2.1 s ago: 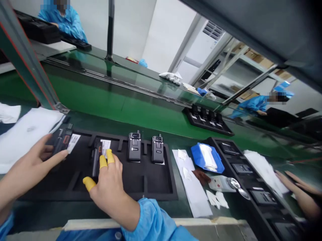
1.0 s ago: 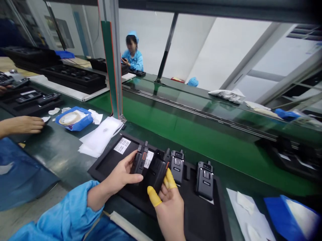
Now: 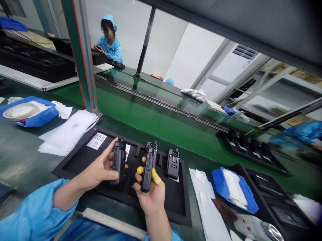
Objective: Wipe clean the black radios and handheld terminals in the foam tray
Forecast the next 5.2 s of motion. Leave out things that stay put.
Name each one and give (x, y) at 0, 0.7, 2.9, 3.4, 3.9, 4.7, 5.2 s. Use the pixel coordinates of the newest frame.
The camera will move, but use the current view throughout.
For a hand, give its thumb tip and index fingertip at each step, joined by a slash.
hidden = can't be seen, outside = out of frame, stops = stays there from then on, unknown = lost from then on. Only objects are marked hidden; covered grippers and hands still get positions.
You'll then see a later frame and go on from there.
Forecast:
black handheld radio: (119, 161) (120, 160) hidden hidden (106, 136) stops
black handheld radio: (147, 169) (143, 172) hidden hidden (151, 180) stops
small white wipe: (235, 236) hidden (239, 228) (276, 222) (222, 194) (146, 195) (140, 204)
left hand: (118, 172)/(116, 139) (123, 180)/(117, 142) unknown
right hand: (152, 168)/(146, 168) (147, 173)/(143, 170) (249, 228)/(244, 222) outside/(287, 236) (222, 213)/(216, 207) (162, 204)/(148, 193) (160, 214)/(146, 197)

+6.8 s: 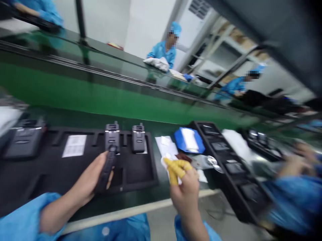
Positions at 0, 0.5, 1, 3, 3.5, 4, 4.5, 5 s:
black handheld radio: (25, 140) (25, 140) (25, 140) (25, 140) (29, 141) (54, 173) stops
black handheld radio: (107, 170) (109, 168) (110, 171) (76, 145) stops
small white wipe: (165, 162) (211, 161) (104, 181) hidden (133, 163) (65, 163) (41, 171) (42, 163)
left hand: (108, 153)/(114, 158) (109, 151)/(114, 161) (106, 157)/(114, 155) (67, 127)/(64, 113) (37, 148)/(19, 124) (47, 185)/(57, 159) (53, 182)/(58, 160) (58, 178)/(58, 158)
right hand: (176, 171)/(169, 159) (220, 166)/(211, 164) (123, 190)/(100, 182) unknown

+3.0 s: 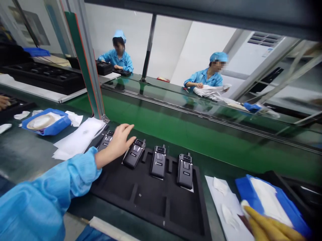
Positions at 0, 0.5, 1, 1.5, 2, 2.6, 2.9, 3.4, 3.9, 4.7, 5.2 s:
black handheld radio: (105, 141) (110, 141) (121, 171) (120, 172) (121, 171) (120, 170) (118, 171) (120, 168) (119, 168) (121, 168) (113, 142)
small white wipe: hidden (181, 192) (134, 166) (121, 167) (122, 160) (120, 159) (119, 164) (127, 165) (120, 161) (144, 183) (151, 183)
left hand: (133, 137)/(133, 126) (114, 147)/(110, 129) (116, 178)/(127, 161) (121, 178)/(128, 162) (124, 176)/(128, 160) (119, 176)/(127, 159) (121, 176)/(127, 161) (117, 177)/(126, 159) (119, 175)/(127, 158) (118, 177)/(127, 159) (119, 136)/(116, 130)

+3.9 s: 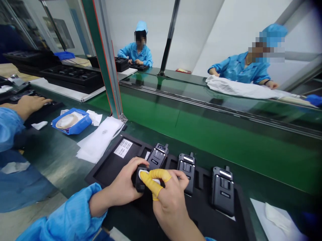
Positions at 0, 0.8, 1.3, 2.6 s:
black handheld radio: (140, 180) (142, 180) (131, 145) (129, 146)
black handheld radio: (158, 157) (158, 157) (158, 157) (159, 192)
small white wipe: (142, 173) (169, 197) (178, 200) (165, 180)
left hand: (140, 187)/(149, 168) (139, 189)/(149, 168) (138, 137)/(135, 130) (151, 200)/(168, 183)
right hand: (161, 183)/(140, 171) (186, 210)/(173, 201) (196, 217)/(185, 209) (185, 199)/(167, 183)

